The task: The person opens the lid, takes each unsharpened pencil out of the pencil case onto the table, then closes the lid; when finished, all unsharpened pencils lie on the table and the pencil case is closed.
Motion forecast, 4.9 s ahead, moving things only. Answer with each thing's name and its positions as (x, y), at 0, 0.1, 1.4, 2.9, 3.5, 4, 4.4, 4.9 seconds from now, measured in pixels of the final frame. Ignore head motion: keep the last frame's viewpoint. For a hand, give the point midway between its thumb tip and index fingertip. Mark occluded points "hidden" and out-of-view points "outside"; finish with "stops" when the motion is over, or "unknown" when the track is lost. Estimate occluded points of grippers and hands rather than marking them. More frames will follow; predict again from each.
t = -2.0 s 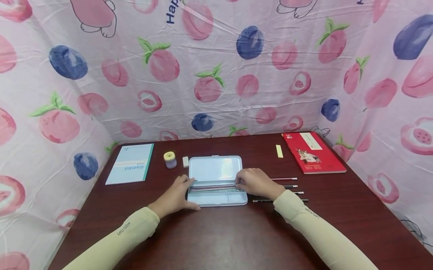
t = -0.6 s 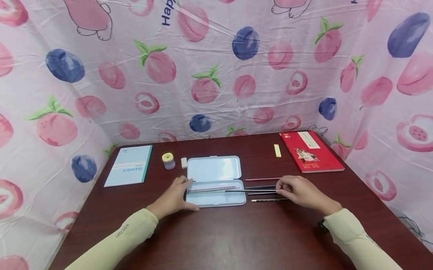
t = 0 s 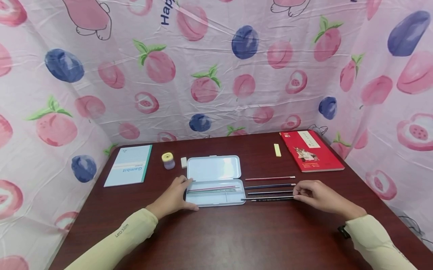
dark striped pencil: (269, 198) (271, 199) (276, 204) (273, 204) stops
red pencil: (213, 188) (213, 188) (213, 188) (213, 188) (213, 187) (214, 187) (218, 183) (236, 180)
right hand: (298, 198) (300, 199) (304, 204) (240, 186) (239, 187) (238, 185) (245, 179) (262, 179)

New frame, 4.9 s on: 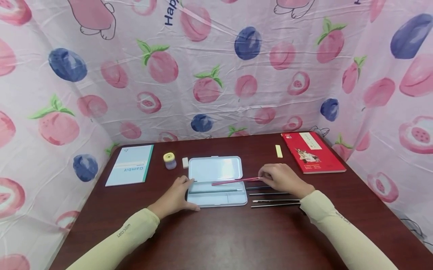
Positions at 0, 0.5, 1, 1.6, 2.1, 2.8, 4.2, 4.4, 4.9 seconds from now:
red pencil: (237, 181) (254, 179) (268, 176) (271, 173) (270, 174) (261, 171) stops
right hand: (263, 180) (281, 178) (296, 176) (296, 174) (292, 174) (262, 174) (237, 189) (237, 188) (240, 184)

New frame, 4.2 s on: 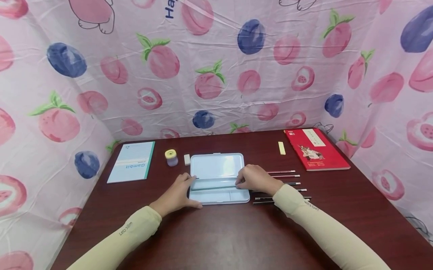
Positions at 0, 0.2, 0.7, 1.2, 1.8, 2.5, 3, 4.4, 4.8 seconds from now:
teal pencil: (217, 187) (217, 187) (219, 186) (237, 182) (262, 193) (281, 212) (282, 213) (280, 209) (280, 209)
right hand: (240, 187) (240, 186) (242, 182) (262, 182) (289, 196) (307, 213) (306, 214) (244, 190) (245, 192)

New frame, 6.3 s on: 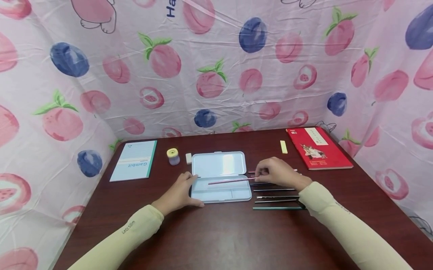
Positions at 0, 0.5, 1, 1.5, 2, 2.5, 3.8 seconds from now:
light blue pencil case: (220, 177) (220, 177) (220, 177) (220, 177) (220, 177) (220, 177) (219, 188)
red patterned pencil: (234, 181) (264, 174) (273, 167) stops
right hand: (260, 181) (290, 174) (299, 169) (294, 167) (293, 168) (277, 159) (242, 184)

